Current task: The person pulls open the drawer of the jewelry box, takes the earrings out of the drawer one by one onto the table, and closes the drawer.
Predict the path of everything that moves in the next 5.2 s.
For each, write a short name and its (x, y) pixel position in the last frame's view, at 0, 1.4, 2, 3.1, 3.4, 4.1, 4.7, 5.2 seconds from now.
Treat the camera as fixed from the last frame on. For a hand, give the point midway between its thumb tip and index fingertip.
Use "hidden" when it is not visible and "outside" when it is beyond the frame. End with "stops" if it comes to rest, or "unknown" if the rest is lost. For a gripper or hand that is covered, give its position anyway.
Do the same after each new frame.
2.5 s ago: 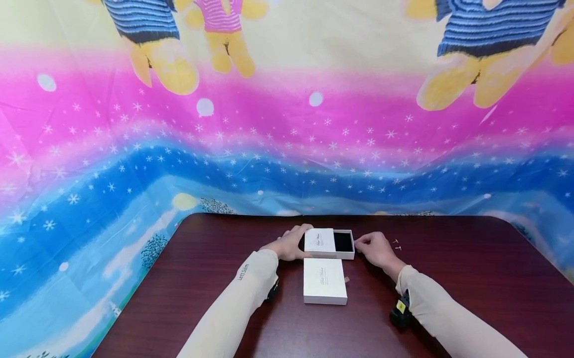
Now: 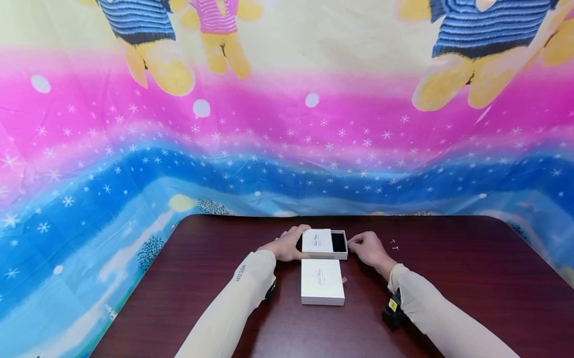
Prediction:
right hand: (352, 246) (349, 246) (348, 246) (346, 246) (346, 246) (344, 246) (340, 246) (337, 246)

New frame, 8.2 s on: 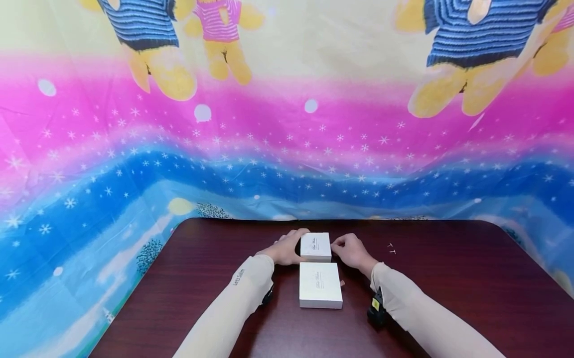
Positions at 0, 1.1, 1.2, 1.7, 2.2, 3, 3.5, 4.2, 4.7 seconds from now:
left hand: (312, 246) (307, 245) (307, 245) (301, 240) (298, 242) (295, 249) (293, 254) (299, 262) (304, 269)
right hand: (334, 249) (340, 245) (340, 245) (340, 245) (341, 250) (344, 261) (345, 267) (348, 274) (348, 279)

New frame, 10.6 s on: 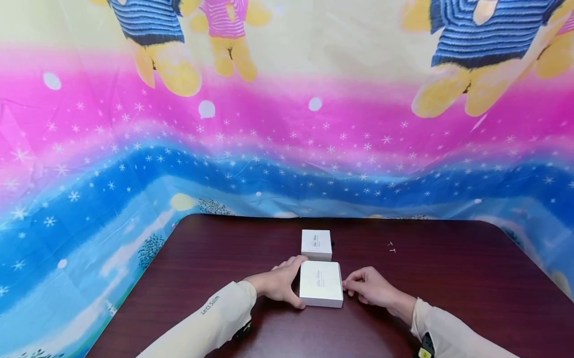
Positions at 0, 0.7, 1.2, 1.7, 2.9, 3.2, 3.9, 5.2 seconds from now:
right hand: (345, 288) (345, 288) (346, 288) (348, 289) (354, 289) (355, 289) (358, 289) (361, 289)

